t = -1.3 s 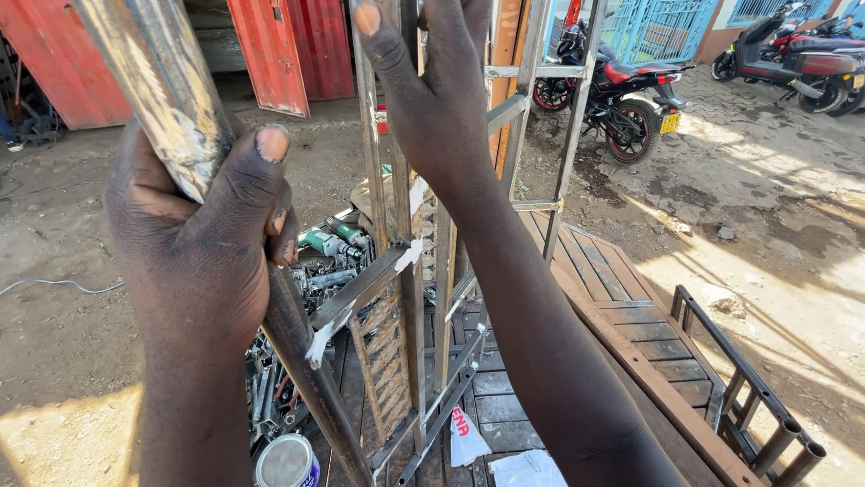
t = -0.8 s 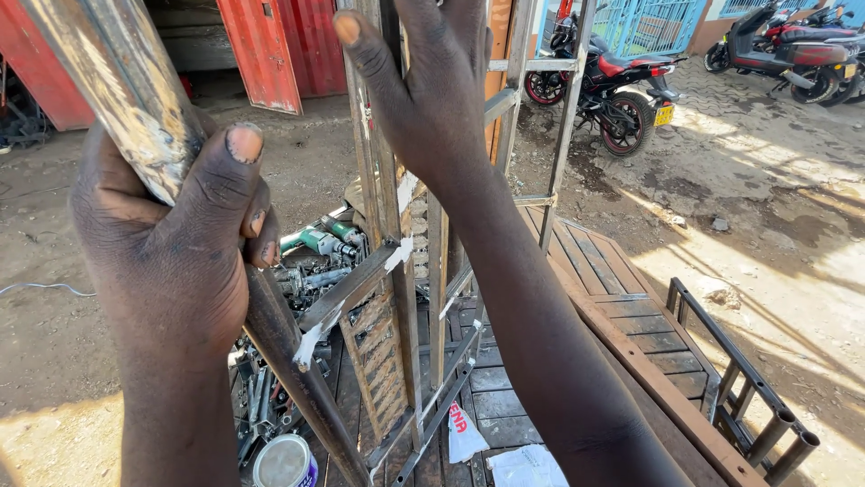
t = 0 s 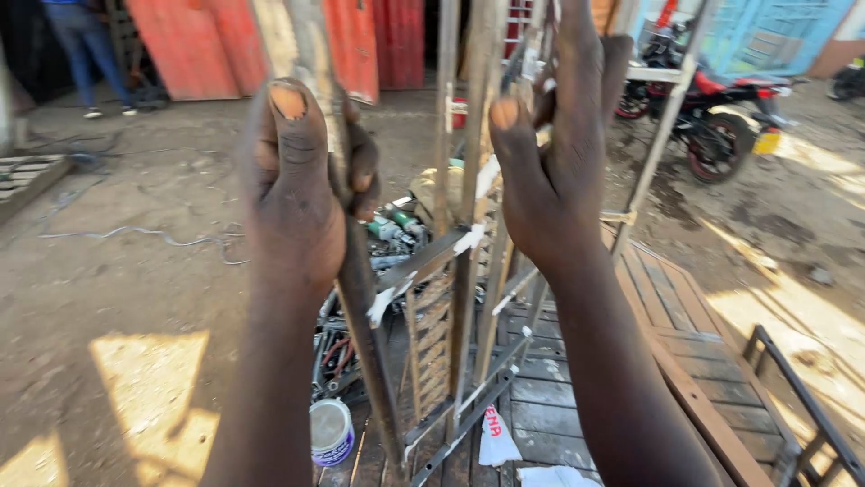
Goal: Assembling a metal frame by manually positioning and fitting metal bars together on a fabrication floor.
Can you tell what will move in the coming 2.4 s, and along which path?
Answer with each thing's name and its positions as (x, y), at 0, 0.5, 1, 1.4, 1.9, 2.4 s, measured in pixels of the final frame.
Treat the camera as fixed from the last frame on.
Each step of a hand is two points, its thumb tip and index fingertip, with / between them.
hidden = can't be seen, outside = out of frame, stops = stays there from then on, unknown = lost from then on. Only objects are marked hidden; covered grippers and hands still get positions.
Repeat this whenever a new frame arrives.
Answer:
welded steel tube frame: (422, 262) (404, 285) (388, 289) (365, 298) (368, 305) (431, 279)
left hand: (293, 97)/(335, 118) (265, 135)/(382, 170) (285, 168)/(384, 208) (289, 173)/(363, 210) (288, 176)/(369, 226) (307, 184)/(394, 212)
right hand: (511, 98)/outside (377, 204)/(391, 102) (345, 35)/(237, 65) (407, 116)/(332, 145) (428, 152)/(353, 137) (450, 189)/(368, 162)

